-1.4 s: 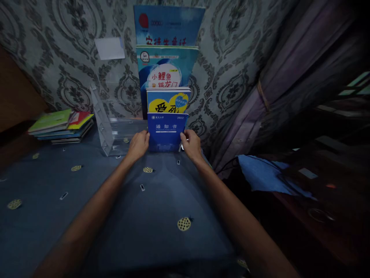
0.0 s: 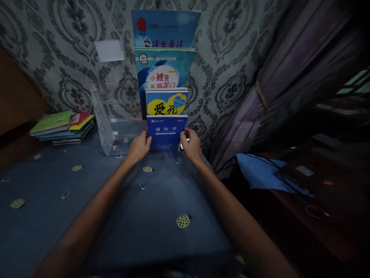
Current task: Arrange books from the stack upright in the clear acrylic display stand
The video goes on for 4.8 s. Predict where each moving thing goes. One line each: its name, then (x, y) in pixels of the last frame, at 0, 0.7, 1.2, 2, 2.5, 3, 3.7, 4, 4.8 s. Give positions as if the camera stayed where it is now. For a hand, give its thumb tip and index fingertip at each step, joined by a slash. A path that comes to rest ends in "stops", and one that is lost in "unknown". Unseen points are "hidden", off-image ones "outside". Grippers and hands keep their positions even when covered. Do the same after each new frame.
green paperback with a girl on the cover: (52, 121) (52, 121) (46, 120) (47, 123) (49, 129) (67, 159) (77, 169) (77, 177) (108, 196)
left hand: (150, 137)/(150, 136) (113, 161)/(119, 154) (66, 125)/(54, 120) (61, 132)/(64, 131) (58, 142)/(62, 133) (76, 172)/(79, 168) (77, 155)/(77, 152) (80, 162)/(81, 156) (111, 177)/(111, 166)
right hand: (181, 133)/(181, 131) (166, 168)/(164, 168) stops

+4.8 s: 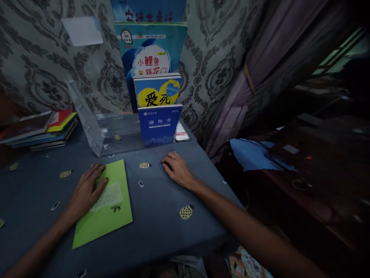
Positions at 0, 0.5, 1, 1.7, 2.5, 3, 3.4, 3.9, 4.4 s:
green paperback with a girl on the cover: (105, 201) (138, 194) (162, 191) (161, 191) (155, 186) (139, 175) (138, 180) stops
left hand: (105, 179)/(105, 167) (133, 174)/(132, 162) (153, 170)/(153, 155) (154, 170)/(154, 158) (181, 222)/(181, 207) (159, 189)/(155, 182) (167, 191)/(162, 163) (166, 187)/(161, 167) (164, 186)/(161, 177)
right hand: (163, 164)/(160, 164) (163, 163)/(159, 162) (157, 172)/(151, 166) (164, 166)/(164, 159) (171, 159)/(170, 162) (164, 167)/(162, 170) (165, 161)/(159, 161) (161, 156)/(153, 154) (174, 173)/(164, 169)

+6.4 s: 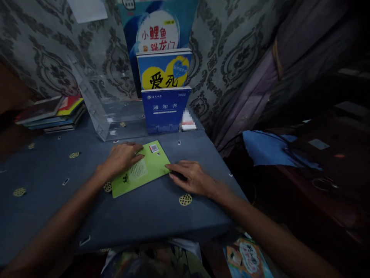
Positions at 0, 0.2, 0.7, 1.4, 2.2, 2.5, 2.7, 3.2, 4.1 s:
green paperback with a girl on the cover: (139, 167) (140, 169) (152, 162) (152, 161) (154, 161) (154, 161) (155, 161) (155, 161) (151, 162)
left hand: (142, 154)/(143, 148) (141, 153)/(141, 149) (139, 151)/(136, 148) (169, 189)/(167, 175) (169, 184)/(167, 179) (169, 183)/(167, 179) (168, 182)/(167, 178) (170, 186)/(165, 182) (137, 200)/(144, 190)
right hand: (170, 174)/(164, 168) (170, 171)/(163, 165) (165, 149)/(160, 146) (168, 158)/(161, 153) (175, 171)/(167, 170) (175, 171)/(167, 170) (176, 172)/(168, 171) (179, 185)/(168, 185) (178, 193)/(168, 190)

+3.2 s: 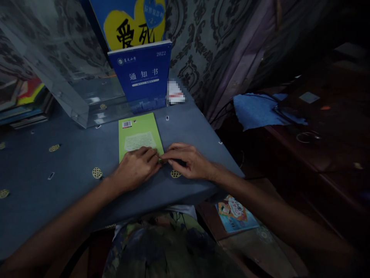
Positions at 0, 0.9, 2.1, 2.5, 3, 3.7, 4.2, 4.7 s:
green paperback with a girl on the cover: (141, 141) (137, 142) (138, 144) (140, 144) (146, 144) (126, 146) (126, 152) (127, 152)
left hand: (160, 162)/(156, 160) (128, 181)/(134, 171) (112, 158)/(128, 151) (116, 146)/(136, 142) (123, 146)/(134, 135) (116, 127)/(115, 129) (116, 134)/(116, 132) (125, 131)/(132, 124)
right hand: (169, 160)/(158, 162) (169, 168)/(159, 166) (155, 151)/(147, 145) (148, 127)/(145, 118) (147, 128)/(144, 119) (153, 109)/(140, 131) (153, 129)/(151, 130) (155, 129)/(149, 130)

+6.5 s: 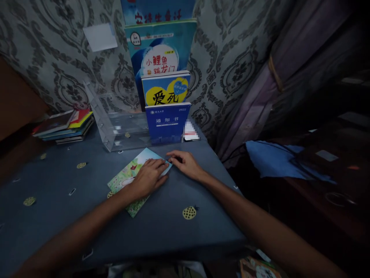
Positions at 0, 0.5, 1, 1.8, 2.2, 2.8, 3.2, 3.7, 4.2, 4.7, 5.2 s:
green paperback with a girl on the cover: (139, 180) (139, 179) (140, 178) (139, 178) (138, 178) (139, 172) (139, 170) (139, 170) (140, 169) (141, 167) (142, 166)
left hand: (166, 175)/(170, 166) (166, 174)/(168, 167) (164, 170)/(166, 169) (166, 174)/(166, 170) (164, 171)/(163, 166) (152, 159)/(153, 155) (149, 156)/(151, 152) (149, 159)/(152, 157) (154, 196)/(156, 182) (151, 190)/(157, 185) (153, 190)/(155, 186)
right hand: (171, 159)/(164, 156) (173, 156)/(166, 154) (176, 154)/(169, 151) (171, 161)/(163, 157) (166, 163)/(161, 160) (155, 154)/(152, 155) (154, 151)/(149, 152) (157, 160)/(147, 157) (160, 176)/(149, 174) (161, 176)/(150, 175) (161, 181)/(150, 180)

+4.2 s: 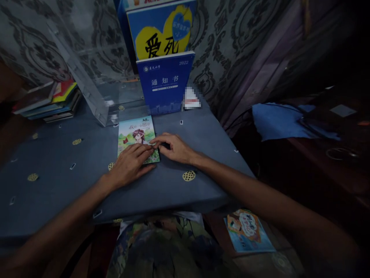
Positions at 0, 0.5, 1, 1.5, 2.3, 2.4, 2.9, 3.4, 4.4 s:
green paperback with a girl on the cover: (138, 140) (139, 137) (140, 137) (137, 138) (136, 142) (136, 142) (137, 144) (137, 143) (140, 126)
left hand: (155, 164)/(156, 151) (151, 159)/(157, 154) (153, 159)/(155, 155) (151, 160)/(153, 154) (127, 147)/(129, 138) (128, 146)/(129, 136) (128, 147)/(128, 136) (121, 137)/(119, 130) (123, 130)/(123, 121)
right hand: (160, 146)/(148, 144) (161, 145)/(149, 145) (160, 149)/(149, 150) (157, 160)/(146, 155) (155, 159)/(148, 155) (154, 156)/(148, 153) (152, 147)/(148, 137) (151, 146)/(146, 135) (165, 134)/(159, 126)

